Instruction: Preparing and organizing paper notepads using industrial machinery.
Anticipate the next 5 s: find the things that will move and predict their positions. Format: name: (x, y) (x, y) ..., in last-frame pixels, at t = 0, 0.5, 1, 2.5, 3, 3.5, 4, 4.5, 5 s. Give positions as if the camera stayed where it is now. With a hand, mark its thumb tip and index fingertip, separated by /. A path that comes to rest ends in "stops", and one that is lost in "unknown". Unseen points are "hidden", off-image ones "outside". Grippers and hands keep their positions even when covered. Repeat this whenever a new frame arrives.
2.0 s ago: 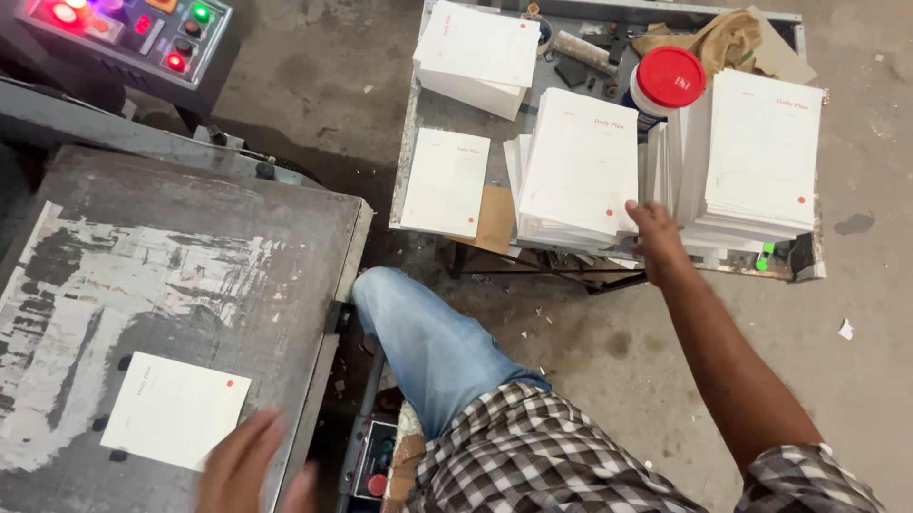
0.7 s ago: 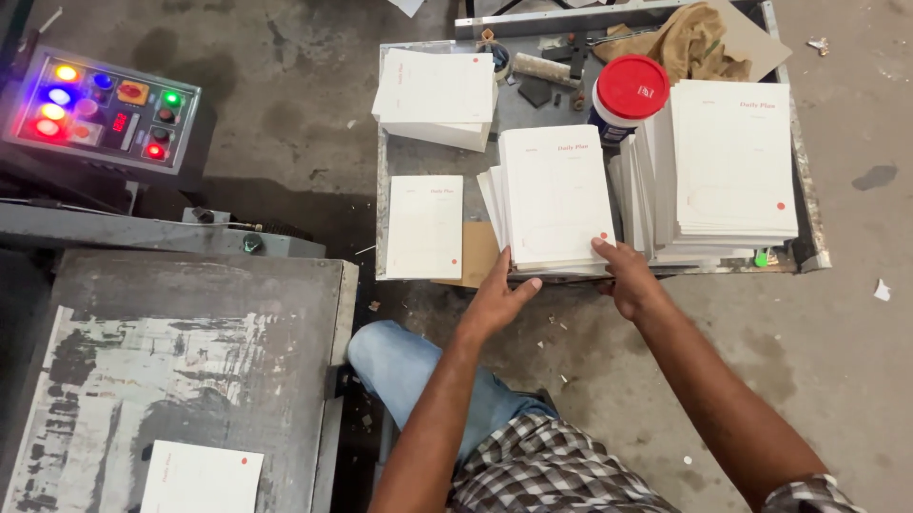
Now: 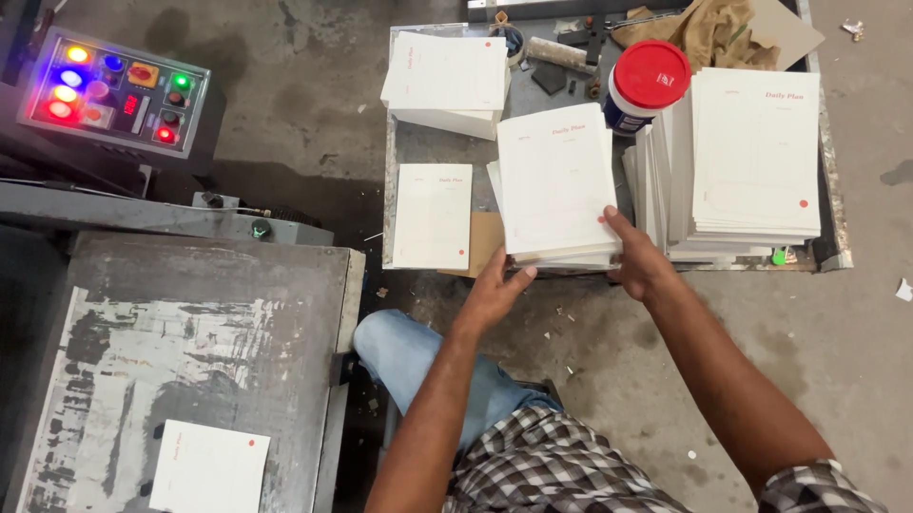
stack of white Daily Plan sheets: (556, 181) (563, 183) (576, 186) (208, 374) (230, 335) (222, 347) (223, 350) (228, 349) (237, 348)
left hand: (533, 269)/(519, 238) (543, 277)/(522, 233) (543, 276)/(517, 238) (211, 447)/(121, 424) (255, 383)/(181, 344) (271, 383)/(184, 351) (242, 405)/(173, 348) (264, 421)/(173, 408) (268, 399)/(204, 393)
right hand: (608, 212)/(602, 221) (605, 219)/(600, 227) (613, 227)/(599, 220) (299, 405)/(273, 404) (328, 394)/(314, 382) (273, 343)/(173, 345) (258, 329)/(177, 314) (274, 308)/(195, 298) (273, 323)/(217, 261)

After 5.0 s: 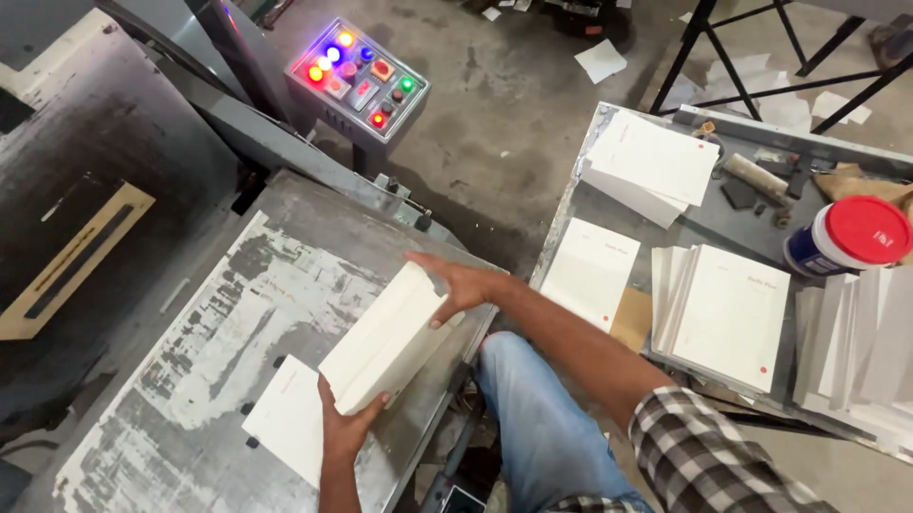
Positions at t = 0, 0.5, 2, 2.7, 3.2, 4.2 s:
stack of white Daily Plan sheets: (388, 338) (391, 334) (391, 322) (391, 322) (390, 324) (386, 316)
left hand: (386, 396)/(330, 364) (400, 397)/(320, 370) (357, 367)/(303, 346) (345, 368)/(307, 349) (399, 420)/(316, 362) (389, 382)/(332, 348)

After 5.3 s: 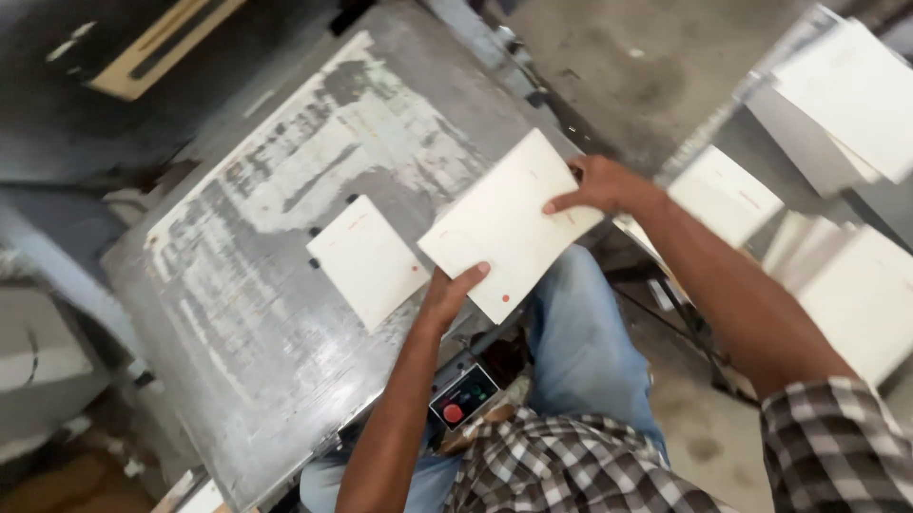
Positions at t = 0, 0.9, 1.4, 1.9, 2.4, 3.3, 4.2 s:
stack of white Daily Plan sheets: (511, 224) (701, 227) (699, 236) (703, 207) stops
stack of white Daily Plan sheets: (860, 302) (860, 302) (860, 302) (860, 302) (860, 302) (878, 312) hidden
left hand: (484, 267)/(481, 250) (666, 272)/(663, 257) (671, 275)/(661, 265) (615, 315)/(606, 299) (485, 341)/(485, 332) (483, 370)/(483, 361) (533, 329)/(540, 307)
right hand: (551, 213)/(565, 175) (739, 221)/(764, 172) (732, 225)/(756, 173) (766, 197)/(822, 154) (836, 425)/(800, 409) (867, 357)/(836, 365) unknown

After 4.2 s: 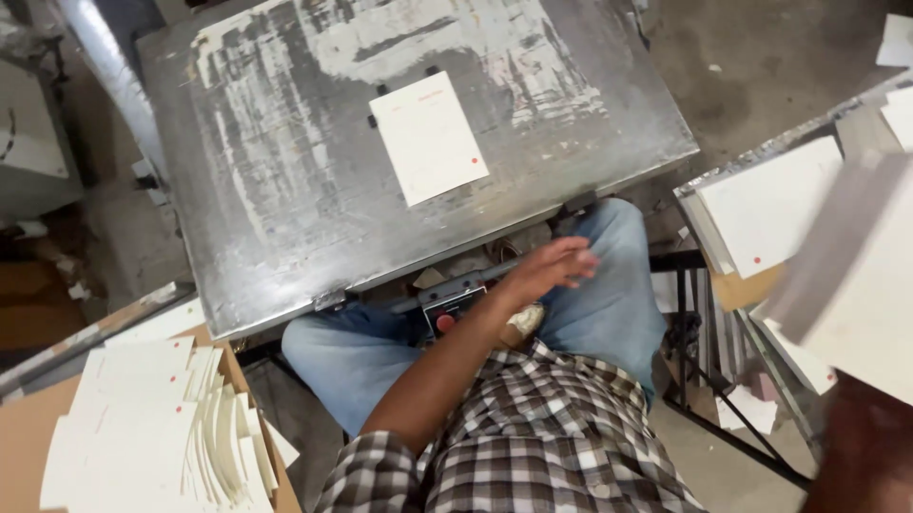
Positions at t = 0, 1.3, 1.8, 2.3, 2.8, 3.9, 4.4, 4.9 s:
stack of white Daily Plan sheets: hidden (578, 102) (572, 104) (587, 109) (555, 113) (568, 120) (586, 103) (581, 117)
left hand: (581, 252)/(586, 242) (524, 150)/(536, 85) (535, 175)/(539, 76) (532, 172)/(533, 90) (518, 207)/(462, 122) (519, 191)/(477, 105) (528, 163)/(507, 107) (525, 172)/(501, 105)

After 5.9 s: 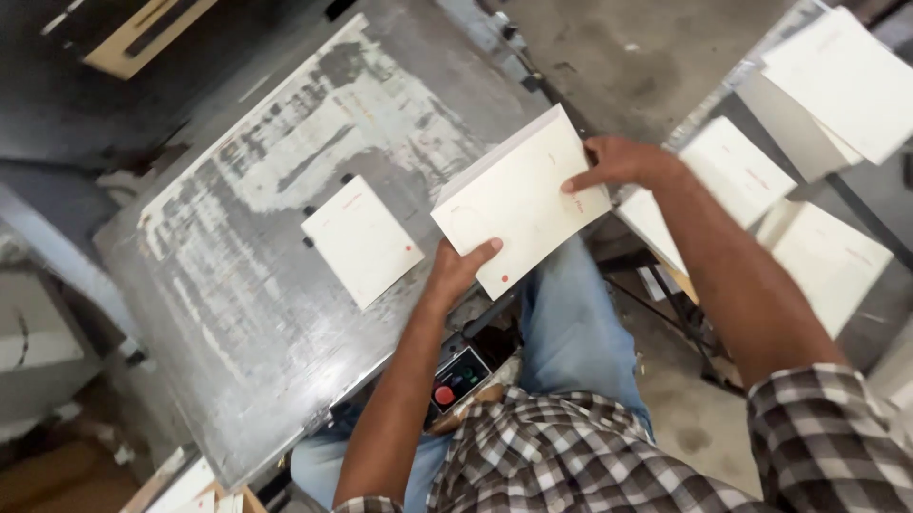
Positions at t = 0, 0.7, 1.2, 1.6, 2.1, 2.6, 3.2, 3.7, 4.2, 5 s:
stack of white Daily Plan sheets: (522, 202) (697, 183) (692, 190) (701, 181) (708, 191) stops
left hand: (497, 244)/(490, 232) (663, 222)/(657, 211) (664, 233)/(652, 238) (692, 268)/(705, 228) (674, 290)/(691, 249) (558, 336)/(565, 316) (516, 340)/(518, 323) (517, 343)/(520, 325) (515, 343)/(518, 325) (661, 353)/(670, 321)
right hand: (568, 193)/(576, 159) (734, 170)/(766, 130) (726, 182)/(750, 137) (726, 178)/(757, 140) (810, 314)/(841, 311) (788, 338)/(813, 351) (791, 328)/(796, 346) (787, 327)/(797, 347) (815, 307)/(851, 320) (781, 334)/(793, 340)

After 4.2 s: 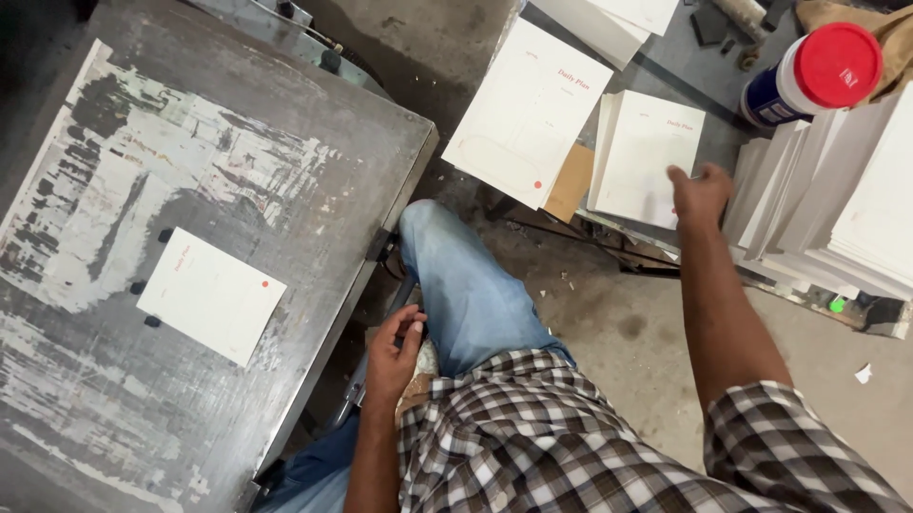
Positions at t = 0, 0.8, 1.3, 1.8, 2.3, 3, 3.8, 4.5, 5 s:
stack of white Daily Plan sheets: (648, 158) (648, 158) (648, 158) (647, 161) (647, 161) (647, 161) (665, 145) (650, 56) (312, 265)
left hand: (420, 325)/(417, 307) (555, 273)/(554, 239) (594, 260)/(578, 212) (592, 263)/(584, 216) (590, 263)/(585, 214) (586, 264)/(586, 214) (577, 261)/(576, 248) (467, 224)/(501, 211) (317, 298)/(297, 274)
right hand: (664, 175)/(696, 174) (650, 210)/(662, 209) (643, 212)/(648, 223) (653, 201)/(663, 217) (660, 195)/(664, 218) (654, 203)/(658, 215) (683, 179)/(675, 182) (719, 139)/(700, 109) (391, 259)/(388, 239)

